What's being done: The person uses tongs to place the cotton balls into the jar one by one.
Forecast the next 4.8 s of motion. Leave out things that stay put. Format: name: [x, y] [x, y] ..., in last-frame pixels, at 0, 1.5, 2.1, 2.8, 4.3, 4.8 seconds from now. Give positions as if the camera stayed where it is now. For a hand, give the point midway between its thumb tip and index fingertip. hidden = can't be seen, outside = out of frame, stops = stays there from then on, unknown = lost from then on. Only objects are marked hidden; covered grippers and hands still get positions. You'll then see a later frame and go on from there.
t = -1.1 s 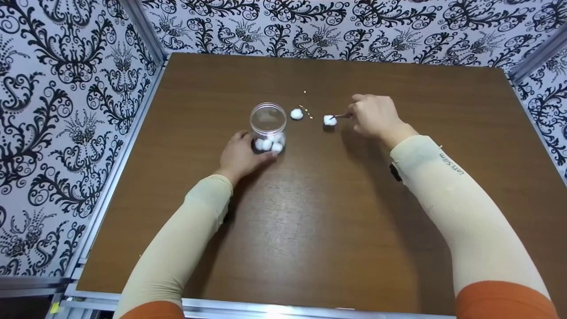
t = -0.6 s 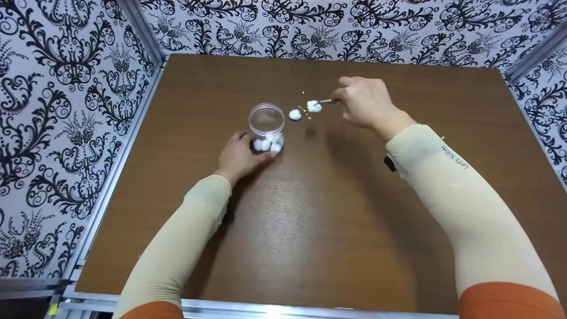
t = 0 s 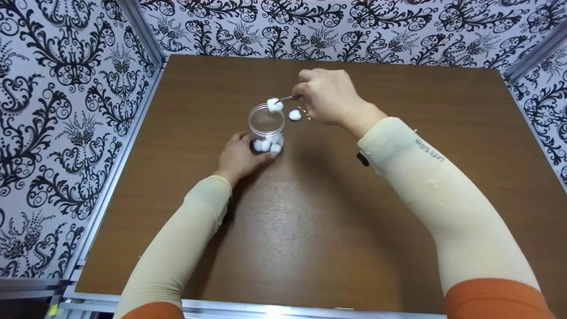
small metal tongs: [289, 98] [313, 100] [311, 109] [308, 113] [324, 112] [313, 110]
white cotton ball: [295, 115] [295, 115] [295, 115] [295, 115] [307, 115] [294, 113]
right hand: [302, 98] [323, 100] [325, 113] [321, 115] [337, 114] [325, 110]

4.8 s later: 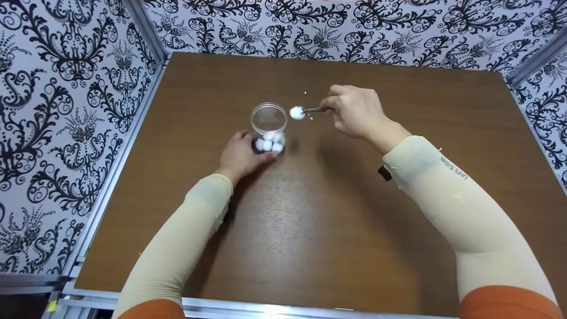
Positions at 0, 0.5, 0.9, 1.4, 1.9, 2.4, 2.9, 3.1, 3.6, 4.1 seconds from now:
small metal tongs: [315, 110] [297, 111] [293, 112] [294, 112] [308, 115] [346, 135] [351, 151] [350, 154] [346, 158] [345, 158]
white cotton ball: [297, 113] [280, 116] [274, 118] hidden hidden hidden hidden hidden hidden hidden
right hand: [327, 110] [308, 111] [304, 112] [303, 113] [315, 117] [354, 138] [360, 153] [359, 156] [357, 160] [358, 161]

